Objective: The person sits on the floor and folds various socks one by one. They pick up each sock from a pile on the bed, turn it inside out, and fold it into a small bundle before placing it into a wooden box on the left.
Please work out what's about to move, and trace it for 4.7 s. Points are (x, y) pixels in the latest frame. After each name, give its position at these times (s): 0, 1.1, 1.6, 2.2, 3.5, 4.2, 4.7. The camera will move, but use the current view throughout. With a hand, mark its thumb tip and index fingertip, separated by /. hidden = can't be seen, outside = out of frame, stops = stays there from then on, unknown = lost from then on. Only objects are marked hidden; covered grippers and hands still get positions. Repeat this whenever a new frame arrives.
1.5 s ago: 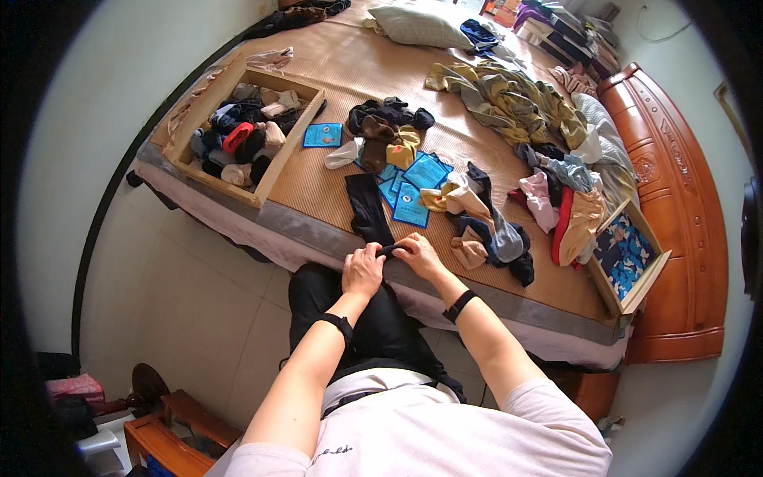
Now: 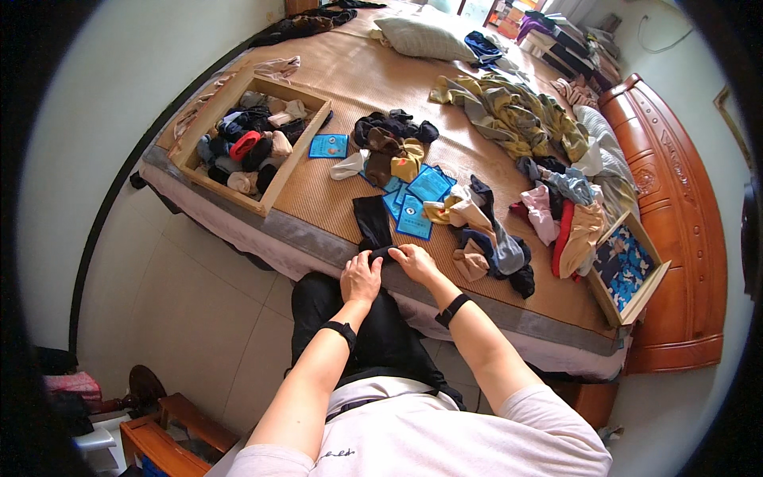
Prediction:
black pair of socks: (374, 229) (384, 240) (386, 242) (388, 240) (395, 262) (363, 328) (389, 306)
left hand: (378, 258)/(367, 254) (386, 259)/(372, 253) (388, 258)/(375, 244) (387, 262)/(389, 247) (394, 277)/(385, 251) (360, 355)/(350, 331) (354, 321)/(348, 313)
right hand: (390, 251)/(399, 251) (393, 260)/(397, 248) (395, 256)/(399, 252) (396, 270)/(395, 244) (397, 273)/(405, 250) (375, 345)/(368, 310) (403, 324)/(410, 309)

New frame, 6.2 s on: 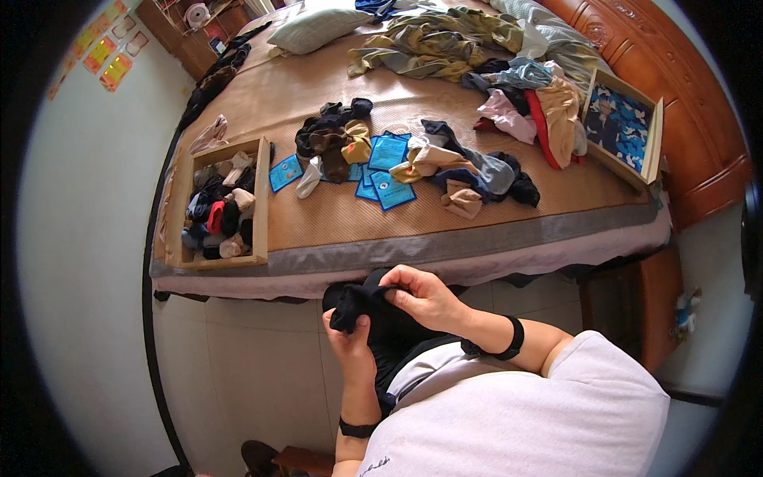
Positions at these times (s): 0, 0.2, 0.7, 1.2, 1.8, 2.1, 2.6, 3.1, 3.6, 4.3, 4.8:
black pair of socks: (354, 305) (346, 309) (345, 299) (339, 307) (327, 317) (334, 323) (355, 333) (366, 308) (372, 289) (376, 301) (379, 296)
left hand: (365, 315)/(347, 308) (357, 310)/(341, 307) (353, 317)/(339, 303) (345, 322)/(324, 297) (313, 326)/(321, 295) (308, 316)/(322, 312) (310, 326)/(351, 323) (329, 309)/(357, 290) (340, 304)/(330, 283) (348, 314)/(339, 312) (390, 320)/(374, 311)
right hand: (389, 295)/(380, 294) (380, 317)/(372, 314) (366, 311)/(358, 301) (365, 320)/(356, 310) (357, 329)/(353, 328) (367, 303)/(371, 302) (374, 282)/(380, 279) (376, 326)/(355, 284) (383, 301)/(371, 263) (385, 307)/(368, 290) (384, 303)/(371, 279)

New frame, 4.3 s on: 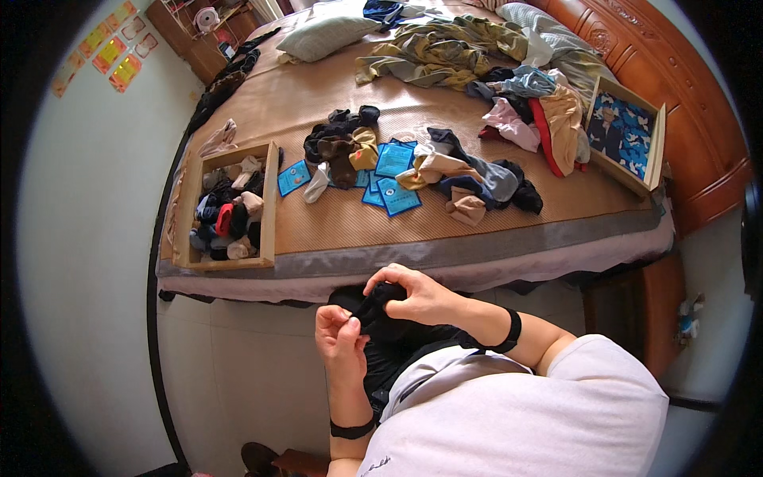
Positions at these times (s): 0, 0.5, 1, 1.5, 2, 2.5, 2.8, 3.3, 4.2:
black pair of socks: (380, 305) (384, 301) (388, 304) (385, 308) (377, 321) (231, 194) stops
bunch of dark and yellow socks: (342, 143) (342, 143) (342, 143) (342, 143) (342, 143) (342, 143) (342, 143) (348, 149) (395, 175)
left hand: (353, 317)/(344, 314) (394, 323)/(378, 315) (380, 325)/(365, 320) (394, 323)/(383, 305) (375, 324)/(373, 319) (349, 239)/(347, 230) (378, 255)/(341, 232) (383, 235)/(343, 231) (379, 244)/(344, 230)
right hand: (389, 310)/(373, 294) (389, 307)/(376, 283) (388, 335)/(382, 314) (389, 308)/(391, 295) (406, 318)/(407, 309) (431, 297)/(428, 290) (408, 269)/(404, 263) (344, 124)/(358, 103) (418, 179)/(409, 157)

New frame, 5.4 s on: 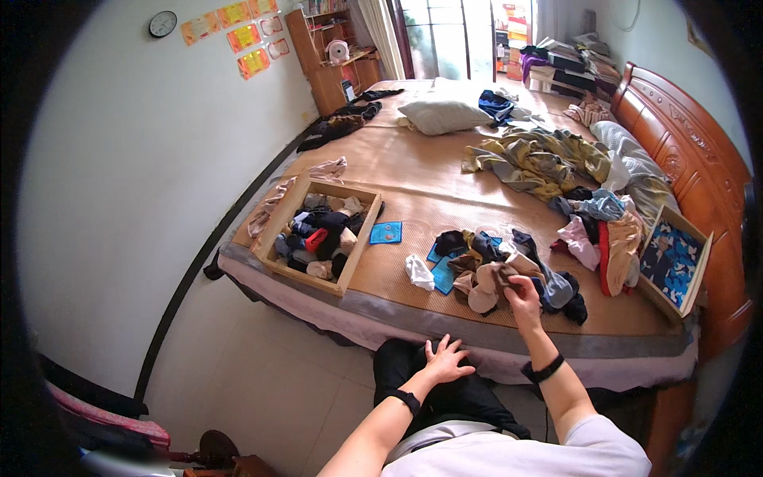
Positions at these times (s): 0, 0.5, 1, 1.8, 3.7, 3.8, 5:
brown sock: (504, 281) (475, 335) (457, 373) (460, 359) (448, 324) (447, 321) (451, 314)
left hand: (473, 371)/(466, 353) (464, 348)/(472, 347) (445, 365)/(444, 357) (415, 353)/(425, 373) (416, 301)/(413, 302) (417, 298)/(414, 300) (467, 331)/(452, 303)
right hand: (506, 291)/(509, 281) (485, 334)/(481, 315) (463, 375)/(462, 369) (489, 337)/(489, 338) (478, 311)/(479, 311) (476, 308)/(478, 308) (534, 277)/(533, 272)

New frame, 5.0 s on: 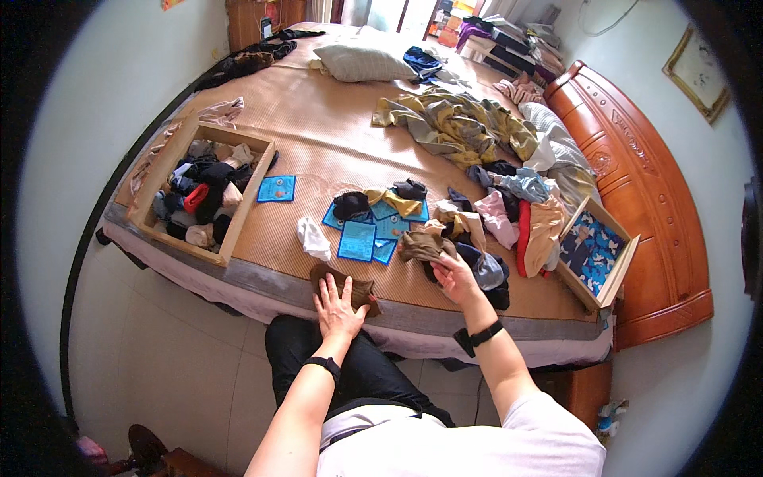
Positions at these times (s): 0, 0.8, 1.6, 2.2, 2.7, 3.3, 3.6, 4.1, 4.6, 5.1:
brown sock: (347, 289) (332, 310) stops
brown sock: (424, 246) (361, 345) (358, 361) (348, 347) (340, 344) (366, 366) (370, 366) (364, 346) (354, 342) (346, 325)
left hand: (366, 308)/(347, 276) (360, 369)/(369, 341) (316, 352)/(316, 346) (308, 358)/(308, 331) (295, 344)/(305, 338) (320, 348)/(331, 356) (336, 351)/(356, 349) (341, 341)/(364, 337) (336, 339)/(342, 336) (347, 345)/(336, 335)
right hand: (443, 252)/(440, 246) (363, 378)/(355, 354) (391, 350)/(387, 331) (393, 347)/(383, 331) (395, 332)/(383, 330) (373, 339)/(372, 345) (369, 335)/(367, 341) (367, 336)/(358, 334) (381, 317)/(368, 318) (377, 322)/(370, 314)

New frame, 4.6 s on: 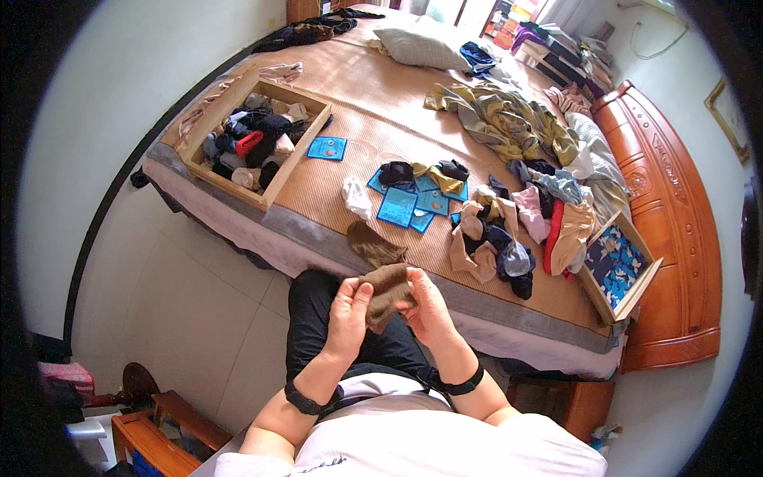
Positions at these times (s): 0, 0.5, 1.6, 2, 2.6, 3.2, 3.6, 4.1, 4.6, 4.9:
brown sock: (374, 244) (374, 244) (374, 244) (374, 244) (366, 230) (381, 258) (388, 303) (398, 299) (394, 313) (403, 310)
brown sock: (384, 293) (380, 276) (392, 316) (377, 280) (375, 259) (381, 262) (374, 299) (381, 298) (372, 311) (374, 309)
left hand: (368, 286)/(373, 286) (377, 294)/(368, 284) (374, 298)/(392, 308) (347, 251)/(353, 250) (365, 237)/(352, 228) (361, 255)/(354, 244) (361, 314)/(364, 313) (367, 319)/(373, 321) (369, 295)/(369, 296) (366, 281)/(364, 270)
right hand: (415, 273)/(402, 274) (410, 279)/(404, 271) (390, 314)/(387, 305) (408, 272)/(405, 277) (399, 255)/(407, 258) (406, 266)/(412, 264) (388, 264)/(387, 256) (374, 348)/(369, 322) (383, 348)/(367, 340) (384, 345)/(371, 334)

